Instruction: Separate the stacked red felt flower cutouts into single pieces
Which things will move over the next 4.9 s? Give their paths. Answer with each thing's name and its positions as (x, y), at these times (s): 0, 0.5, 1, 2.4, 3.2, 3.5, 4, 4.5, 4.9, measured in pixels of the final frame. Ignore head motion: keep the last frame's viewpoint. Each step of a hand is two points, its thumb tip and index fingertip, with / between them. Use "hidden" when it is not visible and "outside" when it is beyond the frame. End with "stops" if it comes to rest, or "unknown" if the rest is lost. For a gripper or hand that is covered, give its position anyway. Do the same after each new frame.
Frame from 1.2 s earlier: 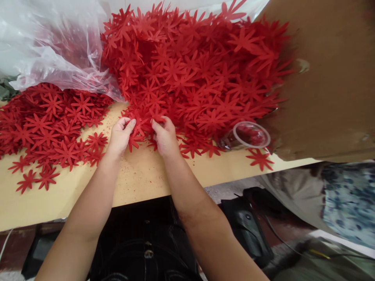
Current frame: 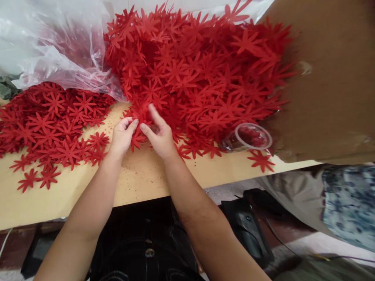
stack of red felt flower cutouts: (141, 125) (146, 127) (143, 125) (144, 130) (145, 128) (144, 128) (140, 129) (132, 128) (139, 128)
left hand: (139, 118)/(136, 123) (146, 121)/(139, 129) (140, 123)/(141, 124) (146, 122)/(139, 131) (146, 122)/(144, 128) (146, 120)/(139, 128) (137, 118)/(136, 127) (123, 114)/(125, 123) (130, 118)/(130, 123)
right hand: (140, 125)/(146, 108) (156, 116)/(153, 126) (149, 119)/(148, 114) (156, 117)/(159, 112) (168, 113)/(166, 117) (148, 120)/(149, 117) (161, 117)/(165, 114) (130, 136)/(132, 135) (145, 122)/(146, 125)

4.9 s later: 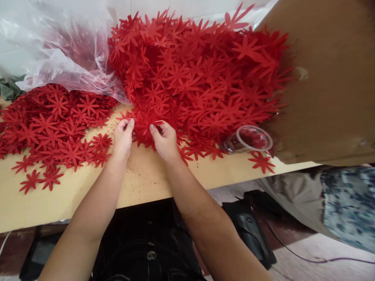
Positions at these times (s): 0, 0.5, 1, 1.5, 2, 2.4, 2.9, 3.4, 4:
stack of red felt flower cutouts: (142, 130) (146, 128) (149, 128) (147, 125) (148, 127) (151, 127) (147, 125) (149, 125) (150, 133)
left hand: (134, 119)/(133, 125) (138, 121)/(135, 119) (150, 127)/(149, 120) (146, 125)/(145, 124) (145, 127)/(143, 129) (146, 128)/(142, 125) (145, 123)/(143, 121) (143, 123)/(143, 115) (143, 131)/(145, 123)
right hand: (149, 124)/(149, 127) (156, 119)/(158, 124) (152, 122)/(152, 122) (153, 121)/(153, 126) (154, 120)/(153, 126) (162, 117)/(163, 122) (152, 121)/(156, 115) (153, 123)/(162, 108) (147, 145)/(154, 120)

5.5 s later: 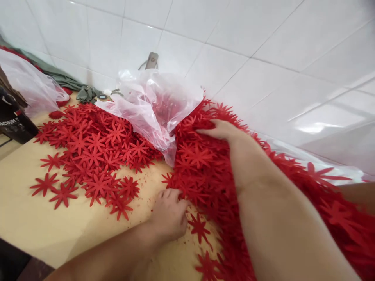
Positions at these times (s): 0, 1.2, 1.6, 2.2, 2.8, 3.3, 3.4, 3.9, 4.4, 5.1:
small stack of red felt flower cutouts: hidden (138, 151) (168, 166) (174, 185) (174, 194) (169, 195) hidden hidden hidden hidden
left hand: (184, 215)/(190, 205) (190, 212)/(191, 206) (179, 197)/(186, 197) (161, 167)/(183, 179) (174, 182)/(171, 182) (176, 179)/(178, 191) (172, 179)/(185, 182) unknown

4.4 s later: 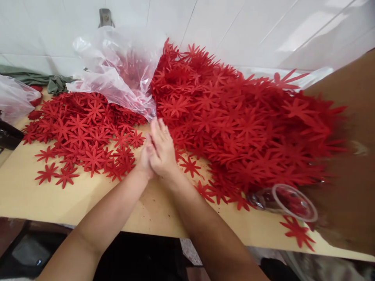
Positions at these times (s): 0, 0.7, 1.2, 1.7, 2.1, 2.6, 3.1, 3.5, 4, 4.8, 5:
small stack of red felt flower cutouts: hidden hidden hidden hidden hidden (168, 152) (160, 146) (163, 145) (164, 143) (176, 151) (172, 141)
left hand: (153, 135)/(169, 130) (151, 132)/(165, 126) (142, 130)/(161, 123) unknown
right hand: (151, 144)/(155, 120) (145, 152)/(152, 123) (142, 155)/(146, 125) (133, 157)/(136, 130) (140, 152)/(143, 127) (187, 131)/(176, 125) (156, 144)/(158, 135) (166, 138)/(165, 141) (287, 170)/(279, 167) (217, 162)/(216, 153) (169, 148)/(169, 143)

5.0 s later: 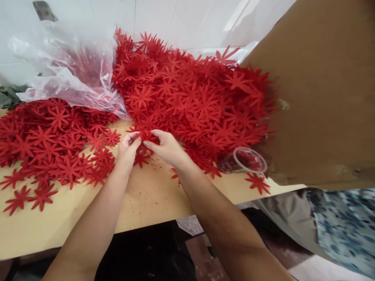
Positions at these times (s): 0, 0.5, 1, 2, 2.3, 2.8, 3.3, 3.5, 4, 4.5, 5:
small stack of red felt flower cutouts: (144, 135) (149, 133) (135, 131) (142, 132) (150, 135) (143, 133) (151, 135) (141, 131) (141, 132) (136, 128) (136, 128)
single red felt flower cutout: hidden hidden hidden hidden hidden hidden hidden hidden hidden (151, 148) (162, 169)
left hand: (143, 138)/(141, 134) (153, 138)/(151, 135) (135, 133)/(134, 135) (143, 135)/(140, 136) (153, 139)/(150, 136) (147, 136)/(144, 137) (152, 138)/(148, 137) (145, 135)/(142, 136) (142, 132)/(140, 134) (135, 131)/(133, 132) (137, 130)/(134, 133)
right hand: (142, 142)/(142, 138) (149, 133)/(152, 141) (152, 133)/(156, 143) (160, 129)/(167, 141) (152, 135)/(154, 144) (169, 123)/(175, 137) (154, 133)/(158, 144) (157, 132)/(163, 138) (148, 144)/(147, 137) (143, 148)/(142, 145) (164, 132)/(164, 124)

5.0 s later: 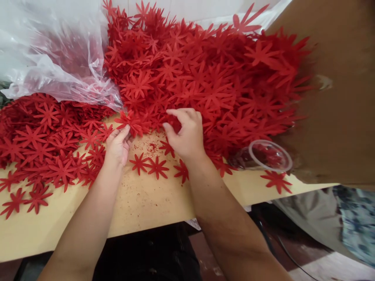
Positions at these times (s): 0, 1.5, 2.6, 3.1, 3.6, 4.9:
small stack of red felt flower cutouts: (131, 123) (141, 128) (164, 124) (142, 127) (145, 129) (146, 131)
left hand: (132, 126)/(128, 129) (257, 177)/(252, 164) (174, 125)/(175, 114) (145, 129)/(145, 127) (150, 134)/(149, 132) (155, 135)/(151, 139)
right hand: (163, 125)/(163, 116) (138, 127)/(143, 135) unknown

